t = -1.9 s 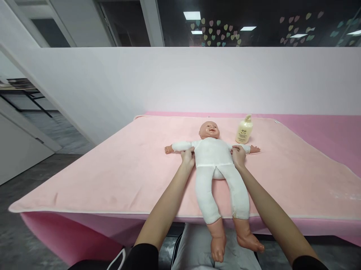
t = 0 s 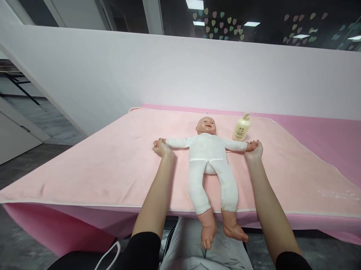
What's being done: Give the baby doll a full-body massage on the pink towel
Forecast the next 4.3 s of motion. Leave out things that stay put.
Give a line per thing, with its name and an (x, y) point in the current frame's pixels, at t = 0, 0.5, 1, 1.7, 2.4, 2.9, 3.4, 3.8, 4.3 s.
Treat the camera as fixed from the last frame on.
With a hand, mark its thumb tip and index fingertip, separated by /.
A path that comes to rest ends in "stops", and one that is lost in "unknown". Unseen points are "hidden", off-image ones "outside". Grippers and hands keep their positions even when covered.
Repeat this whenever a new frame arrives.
left hand: (162, 139)/(160, 143) (161, 140)/(165, 143) (161, 138)/(164, 141) (160, 139)/(164, 142) (157, 141)/(164, 142) (161, 137)/(167, 137) unknown

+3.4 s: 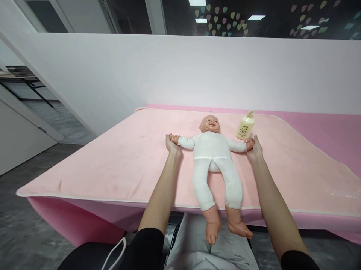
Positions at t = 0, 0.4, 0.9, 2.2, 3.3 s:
right hand: (254, 134)/(252, 140) (247, 139)/(251, 141) (246, 137)/(250, 141) (256, 137)/(253, 141) (258, 135)/(250, 140)

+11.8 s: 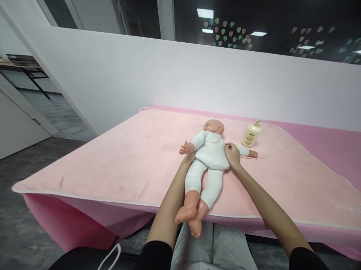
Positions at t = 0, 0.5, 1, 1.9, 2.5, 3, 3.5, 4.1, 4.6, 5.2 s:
right hand: (226, 146)/(224, 145) (220, 145)/(220, 141) (225, 144)/(225, 138) (228, 144)/(230, 142) (228, 145)/(228, 143) (225, 148)/(223, 148) (226, 159)/(225, 157) (229, 145)/(224, 148) (219, 151)/(218, 150) (219, 151)/(219, 150)

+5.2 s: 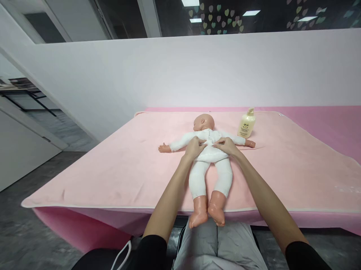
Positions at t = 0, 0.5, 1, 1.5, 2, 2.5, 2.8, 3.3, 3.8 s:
left hand: (206, 145)/(207, 142) (206, 142)/(207, 143) (204, 138)/(206, 131) (203, 139)/(206, 138) (198, 144)/(203, 138) (194, 144)/(199, 143) (195, 144)/(199, 144) (195, 144)/(199, 144) (201, 143)/(198, 142)
right hand: (213, 146)/(213, 146) (214, 141)/(210, 138) (214, 140)/(210, 140) (214, 137)/(211, 133) (215, 140)/(211, 139) (218, 142)/(213, 140) (218, 142)/(213, 140) (218, 143)/(213, 139) (210, 149)/(205, 150)

